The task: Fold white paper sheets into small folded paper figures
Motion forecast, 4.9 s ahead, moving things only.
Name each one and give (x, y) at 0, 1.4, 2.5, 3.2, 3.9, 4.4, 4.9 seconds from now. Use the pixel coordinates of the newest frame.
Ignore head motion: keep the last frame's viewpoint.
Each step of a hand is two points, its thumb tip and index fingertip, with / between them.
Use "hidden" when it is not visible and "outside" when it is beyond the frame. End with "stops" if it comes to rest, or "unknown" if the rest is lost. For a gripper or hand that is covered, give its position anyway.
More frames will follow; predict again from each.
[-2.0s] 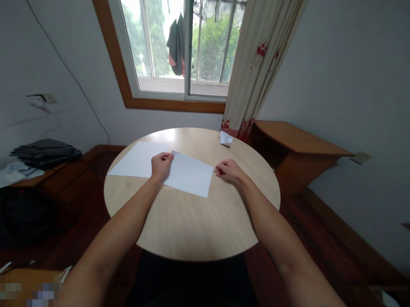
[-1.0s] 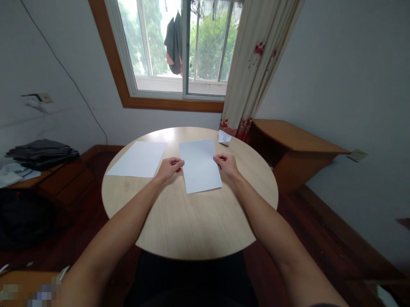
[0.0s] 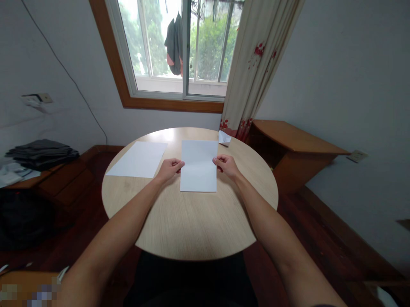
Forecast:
white paper sheet: (199, 165) (199, 160) (204, 158) (204, 154) (197, 162) (198, 159) (195, 165)
left hand: (187, 163)/(182, 167) (187, 164)/(183, 160) (186, 163)/(184, 157) (185, 160)/(184, 160) (184, 159)/(182, 162) stops
right hand: (213, 158)/(215, 162) (214, 156)/(216, 159) (218, 154)/(218, 155) (219, 152)/(220, 157) (208, 165)/(203, 155) (205, 169)/(207, 165) (209, 168)/(200, 156)

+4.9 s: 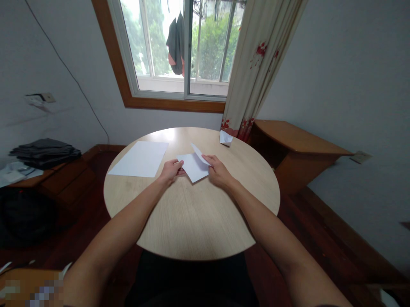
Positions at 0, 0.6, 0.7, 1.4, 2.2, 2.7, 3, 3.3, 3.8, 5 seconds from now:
white paper sheet: (197, 165) (191, 167) (192, 167) (200, 174) (200, 165) (199, 166) (200, 167) (200, 166) (199, 168) (198, 169)
left hand: (185, 161)/(184, 163) (187, 162)/(185, 163) (187, 163)/(185, 163) (193, 165)/(190, 155) (190, 161)/(190, 162) (192, 161)/(189, 163) (192, 162)/(189, 164) (191, 160)/(188, 162) (190, 159)/(188, 153) (190, 161)/(188, 153)
right hand: (210, 168)/(201, 156) (199, 178)/(192, 167) (198, 178)/(193, 165) (204, 163)/(204, 162) (204, 162)/(204, 160) (204, 162)/(203, 159) (204, 162)/(204, 158) (204, 162)/(204, 158) (204, 162)/(204, 158) (210, 154)/(209, 162)

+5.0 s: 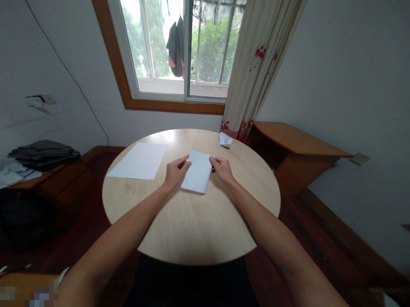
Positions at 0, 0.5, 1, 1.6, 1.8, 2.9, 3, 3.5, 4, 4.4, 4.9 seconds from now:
white paper sheet: (197, 171) (198, 172) (198, 172) (196, 170) (196, 170) (204, 163) (204, 163) (203, 162) (201, 160) (202, 160) (204, 158)

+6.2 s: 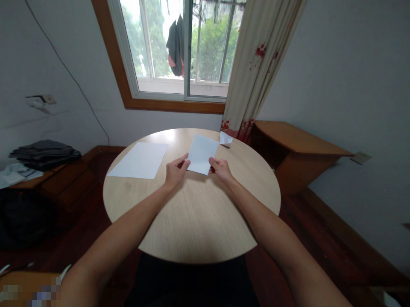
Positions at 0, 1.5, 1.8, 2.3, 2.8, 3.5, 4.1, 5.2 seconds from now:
left hand: (190, 161)/(188, 154) (187, 158)/(183, 151) (187, 158)/(183, 151) (187, 158)/(183, 151) (186, 158)/(183, 151) (190, 159)/(188, 162) (190, 159)/(187, 162) (194, 163)/(192, 169)
right hand: (210, 157)/(208, 166) (203, 162)/(200, 171) (203, 161)/(201, 171) (203, 162)/(201, 171) (201, 164)/(201, 171) stops

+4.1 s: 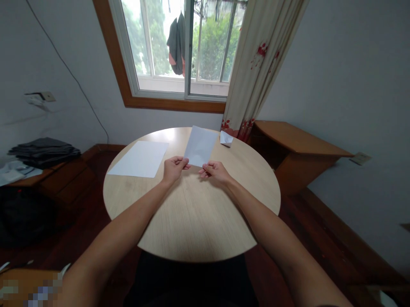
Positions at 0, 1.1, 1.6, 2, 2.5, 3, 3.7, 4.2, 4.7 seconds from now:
left hand: (191, 158)/(188, 161) (195, 162)/(193, 168) (193, 160)/(190, 167) (195, 163)/(191, 167) (197, 165)/(193, 170) (191, 159)/(189, 167) (183, 154)/(183, 157) (183, 154)/(184, 156) (199, 169)/(197, 175)

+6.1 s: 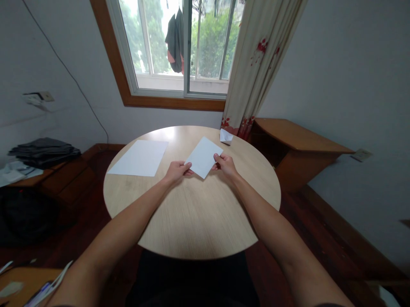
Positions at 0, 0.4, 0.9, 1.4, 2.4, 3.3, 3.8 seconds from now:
white paper sheet: (204, 157) (205, 156) (199, 160) (196, 154) (195, 150) (201, 168) (202, 177)
left hand: (194, 163)/(192, 168) (193, 162)/(192, 168) (199, 170)/(195, 172) (195, 161)/(193, 169) (199, 167)/(197, 172) (196, 167)/(195, 172) (198, 174)/(195, 177)
right hand: (213, 153)/(213, 160) (208, 160)/(208, 166) (205, 162)/(205, 167) (203, 166)/(203, 170) (203, 164)/(204, 170) (208, 163)/(208, 169) (208, 162)/(210, 168)

